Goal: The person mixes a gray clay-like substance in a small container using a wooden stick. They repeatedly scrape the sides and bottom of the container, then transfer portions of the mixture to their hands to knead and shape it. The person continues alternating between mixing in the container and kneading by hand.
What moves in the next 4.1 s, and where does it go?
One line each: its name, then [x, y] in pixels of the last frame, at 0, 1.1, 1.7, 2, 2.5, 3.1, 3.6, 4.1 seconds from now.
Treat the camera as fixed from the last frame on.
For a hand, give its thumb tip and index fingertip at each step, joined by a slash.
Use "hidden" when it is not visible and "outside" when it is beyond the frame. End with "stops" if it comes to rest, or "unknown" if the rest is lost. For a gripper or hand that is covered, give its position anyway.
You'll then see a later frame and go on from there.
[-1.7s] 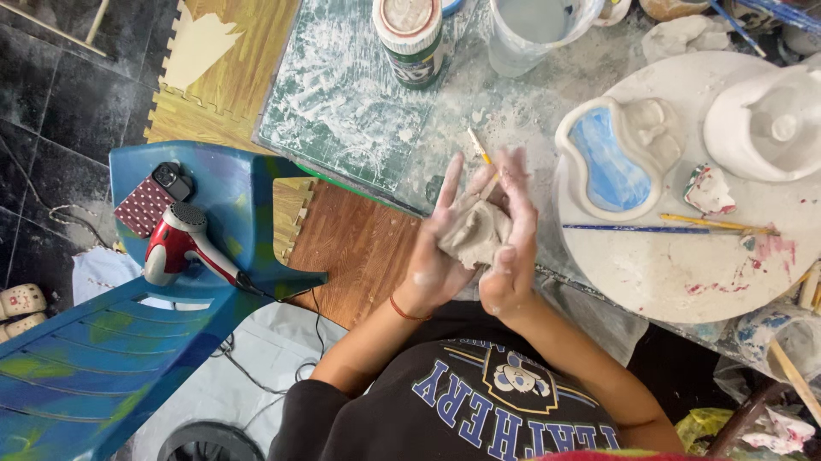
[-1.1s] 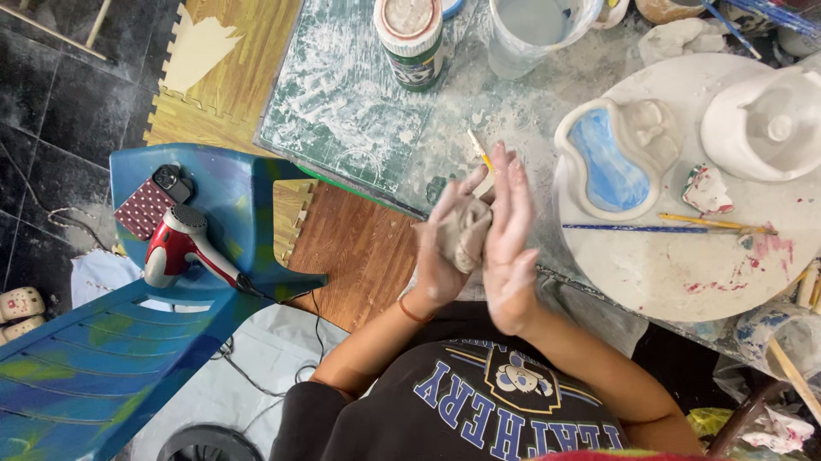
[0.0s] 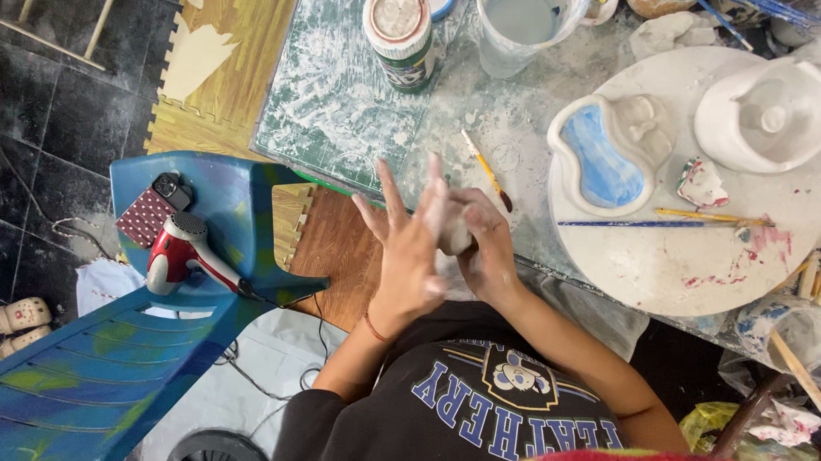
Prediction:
gray clay lump: [454, 228] [423, 228] [461, 222] [478, 216] [463, 211] [398, 220] [373, 237] [418, 191]
left hand: [459, 250]/[433, 160] [382, 190]/[409, 218] [434, 227]/[432, 169] [328, 213]/[379, 139] [406, 273]/[371, 172] [364, 190]/[391, 200] [332, 236]/[385, 182] [454, 192]/[429, 144]
right hand: [471, 214]/[454, 195] [473, 336]/[457, 265] [498, 190]/[453, 169] [518, 194]/[475, 161] [511, 194]/[472, 155] [440, 237]/[444, 162] [373, 287]/[375, 184] [517, 274]/[485, 162]

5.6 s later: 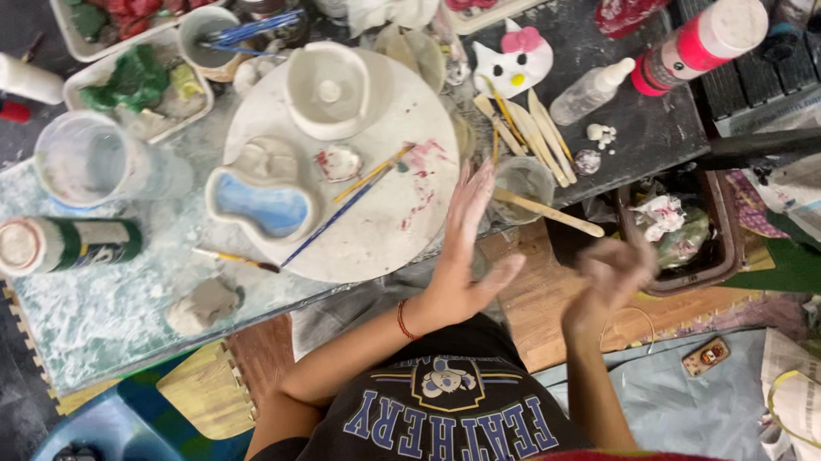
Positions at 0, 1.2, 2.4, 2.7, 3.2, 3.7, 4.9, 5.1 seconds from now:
small clay-smeared cup: [520, 190] [541, 225] [530, 235] [531, 244] [522, 286] [505, 325] [530, 263] [538, 247]
wooden mixing stick: [549, 213] [645, 259] [602, 226] [602, 221] [577, 243] [532, 270] [592, 300] [679, 286]
left hand: [523, 264]/[484, 180] [539, 267]/[529, 189] [537, 275]/[534, 206] [538, 286]/[532, 203] [496, 319]/[535, 251] [460, 323]/[521, 281] [509, 314]/[536, 221] [540, 296]/[533, 212]
right hand: [604, 260]/[632, 232] [639, 260]/[641, 252] [582, 217]/[602, 217] [576, 216]/[589, 213] [547, 258]/[545, 244] [519, 295]/[515, 286] [618, 332]/[607, 316] [718, 301]/[700, 283]

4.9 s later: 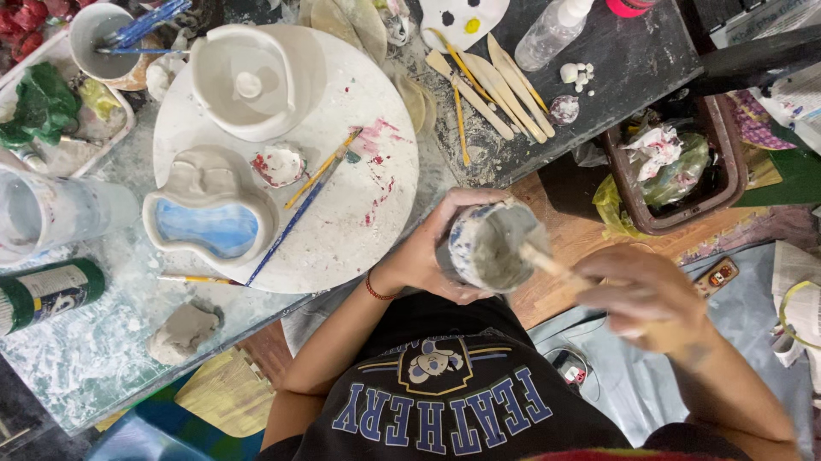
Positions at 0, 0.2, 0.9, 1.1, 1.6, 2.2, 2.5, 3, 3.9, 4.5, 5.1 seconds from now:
small clay-smeared cup: [493, 246] [498, 228] [494, 165] [497, 166] [496, 162] [496, 160] [501, 174] [510, 185] [516, 183] [504, 169] [493, 159]
wooden mixing stick: [567, 273] [657, 247] [613, 196] [608, 193] [605, 188] [618, 186] [578, 179] [554, 179] [527, 224] [555, 236] [292, 284]
left hand: [479, 303]/[492, 199] [509, 279]/[486, 191] [500, 209]/[465, 126] [494, 213]/[476, 126] [495, 218]/[486, 141] [513, 213]/[452, 120] [506, 215]/[468, 125] [494, 223]/[503, 154] [504, 222]/[510, 157] [514, 212]/[475, 132] [289, 354]/[260, 311]
right hand: [595, 307]/[583, 291] [699, 261]/[679, 244] [665, 186]/[616, 191] [656, 186]/[613, 191] [654, 185]/[619, 184] [635, 177]/[641, 180] [545, 174]/[554, 170] [592, 199]/[560, 172] [544, 235]/[530, 222] [574, 253]/[568, 238] [314, 296]/[294, 274]

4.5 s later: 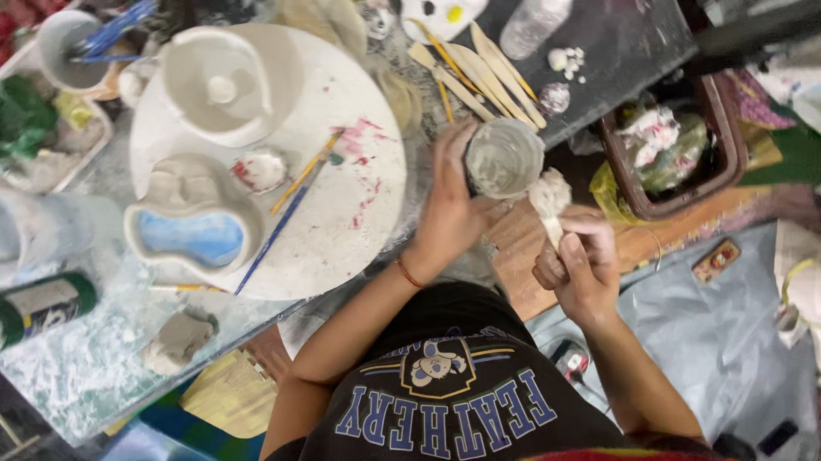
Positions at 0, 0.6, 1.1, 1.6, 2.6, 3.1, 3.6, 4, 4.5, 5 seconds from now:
gray clay lump: [180, 341] [180, 341] [180, 341] [172, 342] [163, 345] stops
small clay-smeared cup: [502, 159] [490, 148] [490, 148] [490, 148] [490, 148] [492, 161] [506, 193] [505, 197] [496, 213] [489, 211]
wooden mixing stick: [554, 228] [281, 282] [104, 381] [139, 371] [356, 262] [562, 203] [561, 194] [496, 224] [489, 238] [523, 225]
left hand: [512, 204]/[471, 121] [280, 353]/[249, 310] [131, 381]/outside [145, 387]/[58, 399] [276, 324]/[244, 326] [505, 216]/[424, 135] [504, 236]/[491, 170] [500, 244]/[497, 174] [507, 270]/[485, 179] [492, 263]/[474, 186]
right hand: [573, 245]/[567, 230] [304, 294]/[283, 271] [151, 378]/[108, 384] [178, 372]/[147, 375] [384, 277]/[371, 255] [570, 217]/[579, 202] [559, 202]/[566, 185] [567, 244]/[520, 222] [557, 267]/[530, 253] [559, 274]/[533, 244]

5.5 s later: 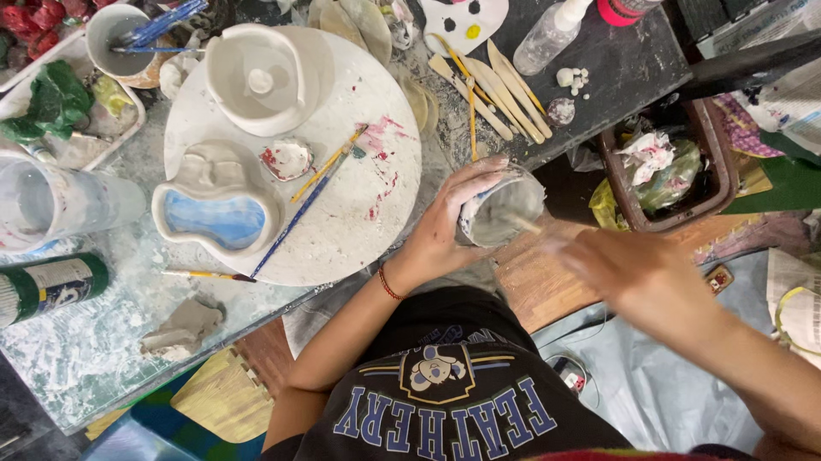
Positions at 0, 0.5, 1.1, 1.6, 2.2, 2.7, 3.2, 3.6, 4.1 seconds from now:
wooden mixing stick: [529, 227] [516, 249] [557, 205] [523, 232] [551, 213] [511, 252] [506, 234] [542, 222] [526, 250]
left hand: [504, 248]/[496, 179] [515, 234]/[489, 194] [510, 232]/[495, 195] [490, 226]/[507, 206] [502, 229]/[503, 207] [504, 216]/[502, 203] [512, 237]/[493, 170] [507, 256]/[497, 169] [507, 257]/[492, 164]
right hand: [580, 252]/[552, 236] [537, 261]/[536, 252] [561, 238]/[571, 225] [543, 260]/[543, 245] [573, 235]/[573, 230] [533, 272]/[529, 252] [552, 272]/[538, 254] [574, 245]/[547, 225] [555, 262]/[526, 239]

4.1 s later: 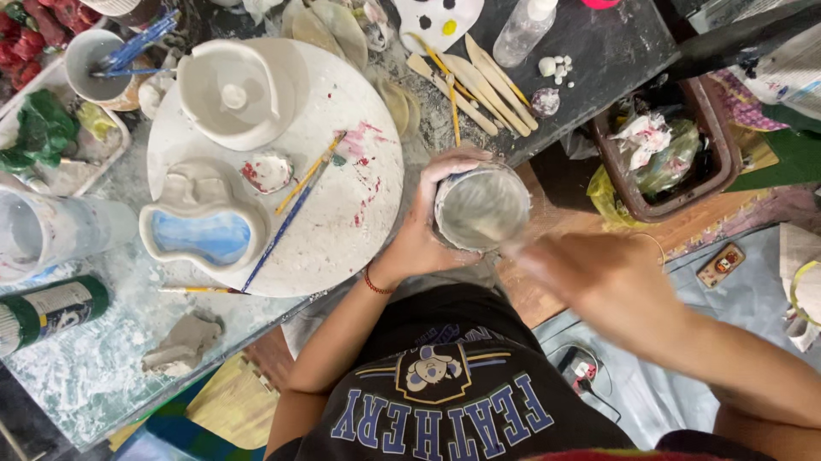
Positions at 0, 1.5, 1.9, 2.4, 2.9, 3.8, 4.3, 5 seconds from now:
small clay-smeared cup: [481, 207] [489, 207] [488, 209] [497, 213] [490, 193] [490, 195] [496, 192] [502, 169]
wooden mixing stick: [511, 246] [531, 191] [502, 175] hidden hidden [541, 176] [576, 205] [521, 223]
left hand: [493, 254]/[470, 161] [498, 258]/[477, 164] [493, 260]/[484, 158] [500, 261]/[491, 161] [505, 236]/[480, 140] [508, 240]/[469, 152] [514, 229]/[474, 173] [528, 188]/[484, 172]
right hand: [542, 256]/[509, 235] [565, 228]/[573, 204] [535, 205]/[542, 182] [567, 205]/[527, 162] [539, 156]/[548, 148] [597, 212]/[610, 181] [587, 224]/[572, 196] [541, 223]/[536, 231]

